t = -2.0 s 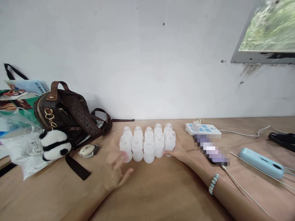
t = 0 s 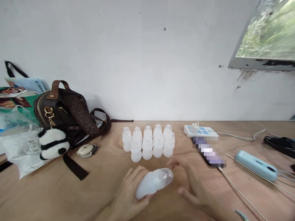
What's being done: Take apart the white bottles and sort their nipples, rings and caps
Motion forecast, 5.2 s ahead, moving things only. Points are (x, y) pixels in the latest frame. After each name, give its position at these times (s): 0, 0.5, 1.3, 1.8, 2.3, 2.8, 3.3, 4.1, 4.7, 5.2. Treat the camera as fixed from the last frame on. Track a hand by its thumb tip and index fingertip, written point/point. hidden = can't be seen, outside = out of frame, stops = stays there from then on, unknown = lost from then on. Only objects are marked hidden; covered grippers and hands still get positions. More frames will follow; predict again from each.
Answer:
white plastic bottle: (148, 185) (153, 198) (149, 182) (150, 182) (153, 190) (152, 188) (153, 188) (125, 169) (124, 151) (124, 151)
clear dome cap: (167, 176) (174, 194) (190, 150) (183, 158) stops
translucent screw ring: (161, 178) (164, 195) (159, 174) (160, 175) (165, 186) (164, 184) (166, 183) (167, 175) (167, 169) (163, 174)
clear silicone nipple: (166, 176) (166, 173) (166, 167) (167, 170) (173, 183) (171, 180) (172, 181) (172, 176) (173, 169) (170, 173)
left hand: (145, 192)/(150, 177) (161, 218)/(157, 194) (156, 192)/(155, 181) (157, 191)/(155, 177) (161, 205)/(159, 187) (163, 203)/(161, 188) (163, 204)/(161, 190) (124, 170)/(130, 163) (126, 154)/(125, 149) (146, 177)/(148, 176)
right hand: (175, 187)/(171, 160) (166, 193)/(169, 193) (186, 150)/(189, 151) (175, 160)/(174, 154) (160, 187)/(168, 184) (163, 189)/(162, 177) (167, 197)/(162, 173) (169, 182)/(162, 176) (171, 176)/(164, 166) (164, 181)/(166, 172)

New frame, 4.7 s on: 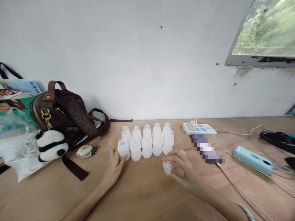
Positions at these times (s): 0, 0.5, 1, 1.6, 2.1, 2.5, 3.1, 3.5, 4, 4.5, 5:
white plastic bottle: (126, 136) (126, 136) (126, 136) (126, 136) (126, 136) (126, 136) (122, 130) (126, 165) (154, 179) (135, 198) (137, 169)
clear dome cap: (125, 130) (125, 130) (125, 130) (125, 130) (125, 130) (125, 130) (115, 121) (164, 169) (173, 175) (184, 147) (183, 156)
translucent screw ring: (167, 166) (163, 171) (155, 183) (159, 191) (168, 169) (169, 179) stops
translucent screw ring: (125, 133) (125, 133) (125, 133) (125, 133) (125, 133) (125, 133) (118, 125) (157, 168) (164, 175) (154, 174) (146, 162)
clear silicone nipple: (173, 166) (169, 170) (160, 183) (166, 186) (148, 186) (144, 188) stops
clear silicone nipple: hidden hidden hidden hidden hidden hidden hidden hidden hidden (160, 165) (152, 157)
left hand: (126, 153)/(124, 148) (146, 175)/(148, 174) (160, 178)/(158, 186) (160, 187)/(155, 192) (149, 179)/(144, 186) (127, 154)/(130, 151) (120, 123)/(118, 119) (157, 171)/(162, 157) (150, 176)/(154, 170) (146, 184)/(153, 191) (144, 175)/(142, 158)
right hand: (170, 172)/(163, 163) (164, 178)/(166, 169) (162, 187)/(156, 187) (157, 209)/(157, 188) (169, 176)/(165, 167) (169, 178)/(166, 170) (171, 166)/(170, 169) (169, 178)/(165, 160) (168, 180)/(166, 170) (185, 154)/(181, 145) (185, 157)/(178, 145)

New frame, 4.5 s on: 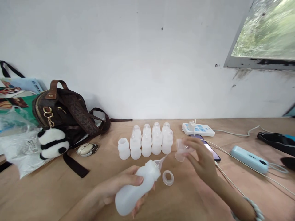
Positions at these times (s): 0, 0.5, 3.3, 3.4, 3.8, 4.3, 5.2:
white plastic bottle: (135, 191) (137, 166) (128, 135) stops
clear dome cap: (183, 145) (182, 155) hidden hidden (183, 152) stops
translucent screw ring: (153, 170) (146, 159) (172, 160) (172, 159) (167, 162) (163, 175) (168, 173)
clear silicone nipple: (159, 163) (152, 156) (179, 160) (178, 160) (174, 162) (170, 177) (165, 174)
left hand: (145, 179)/(152, 187) (144, 172)/(142, 156) (121, 136)/(124, 139) (114, 133)/(119, 133) (144, 151)/(147, 156) (168, 177)/(167, 181) (166, 174)/(164, 179)
right hand: (184, 152)/(180, 144) (183, 156)/(177, 145) (173, 162)/(169, 156) (173, 163)/(169, 155) (168, 168)/(171, 164) (168, 183)/(166, 179) (172, 180)/(170, 164)

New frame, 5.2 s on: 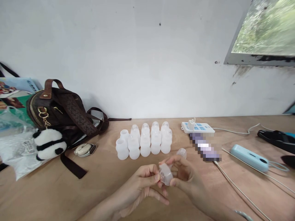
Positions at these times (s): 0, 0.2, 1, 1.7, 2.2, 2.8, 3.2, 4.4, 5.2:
white plastic bottle: (134, 150) (134, 150) (134, 150) (134, 150) (134, 150) (156, 177) (152, 182) (147, 186) (155, 172)
clear dome cap: (133, 138) (133, 138) (133, 138) (133, 138) (134, 137) (171, 171) (172, 172) (171, 176) (171, 168)
translucent screw ring: (166, 174) (175, 156) (173, 168) (172, 169) (172, 170) hidden hidden hidden hidden
translucent screw ring: (133, 143) (133, 143) (133, 143) (133, 143) (135, 143) (164, 174) (165, 176) (162, 179) (164, 169)
clear silicone nipple: (162, 177) (158, 168) (140, 176) (147, 194) stops
left hand: (164, 176)/(162, 181) (158, 168)/(154, 174) (132, 171)/(134, 180) (149, 173)/(147, 177) (136, 147)/(136, 134) (160, 180)/(164, 163) (159, 200)/(158, 183) (158, 203)/(157, 188) (148, 173)/(156, 162)
right hand: (170, 182)/(168, 165) (174, 160)/(174, 149) (183, 171)/(172, 175) (177, 166)/(171, 173) (177, 166)/(169, 171) (168, 173)/(169, 171) (171, 169)/(170, 171) (167, 186)/(161, 171) (165, 170)/(165, 166)

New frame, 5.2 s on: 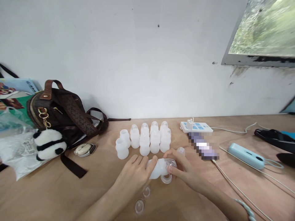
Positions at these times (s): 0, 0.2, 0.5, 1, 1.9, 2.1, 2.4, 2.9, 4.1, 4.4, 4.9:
white plastic bottle: (154, 170) (154, 172) (150, 175) (140, 160) (153, 175) (150, 173) (152, 175) (151, 172) (134, 161) (133, 159) (134, 147)
clear dome cap: (170, 166) (170, 171) (171, 172) (185, 144) (181, 149) stops
translucent screw ring: (163, 167) (162, 171) (161, 172) (149, 154) (162, 173) (160, 171) (163, 173) (161, 170) (168, 164) stops
clear silicone nipple: (170, 166) (169, 171) (170, 171) (155, 149) hidden hidden hidden (167, 169) (169, 164) stops
left hand: (148, 171)/(156, 161) (146, 168)/(156, 161) (151, 186)/(156, 172) (146, 168)/(148, 151) (147, 175)/(154, 165) (151, 180)/(153, 172) (145, 175)/(153, 163) (143, 175)/(150, 163) (129, 171)/(129, 158) (128, 176)/(136, 173) (131, 160)/(136, 157)
right hand: (164, 168)/(165, 164) (160, 169)/(163, 167) (160, 180)/(160, 170) (179, 147)/(182, 144) (159, 169)/(163, 169) (160, 180)/(157, 170) (163, 164)/(162, 175) (161, 178)/(157, 163) (167, 156)/(164, 165) stops

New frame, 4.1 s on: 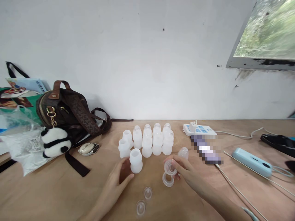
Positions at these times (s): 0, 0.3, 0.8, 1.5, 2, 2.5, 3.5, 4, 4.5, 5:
white plastic bottle: (136, 161) (136, 160) (136, 148) stops
translucent screw ring: (171, 167) (170, 167) (171, 167) (167, 171) (163, 172) (162, 176) (168, 175) (177, 166) (180, 184) (181, 184)
clear silicone nipple: (171, 167) (171, 167) (172, 167) (171, 168) (169, 173) (167, 176) (163, 177) (137, 179) (135, 180) (138, 194)
left hand: (131, 171)/(131, 159) (130, 177)/(138, 174) (133, 161)/(138, 158) (170, 175)/(171, 180) (162, 168)/(168, 171) (168, 173)/(171, 179) (163, 180)/(159, 182) (137, 172)/(132, 179) (132, 175)/(132, 179) (132, 191)/(139, 195)
right hand: (170, 159)/(166, 168) (170, 159)/(166, 168) (170, 159)/(166, 167) (161, 183)/(168, 171) (168, 177)/(165, 172) (172, 182)/(164, 178) (171, 187)/(165, 166) (183, 169)/(174, 163) (188, 185)/(178, 180) (184, 188)/(177, 181)

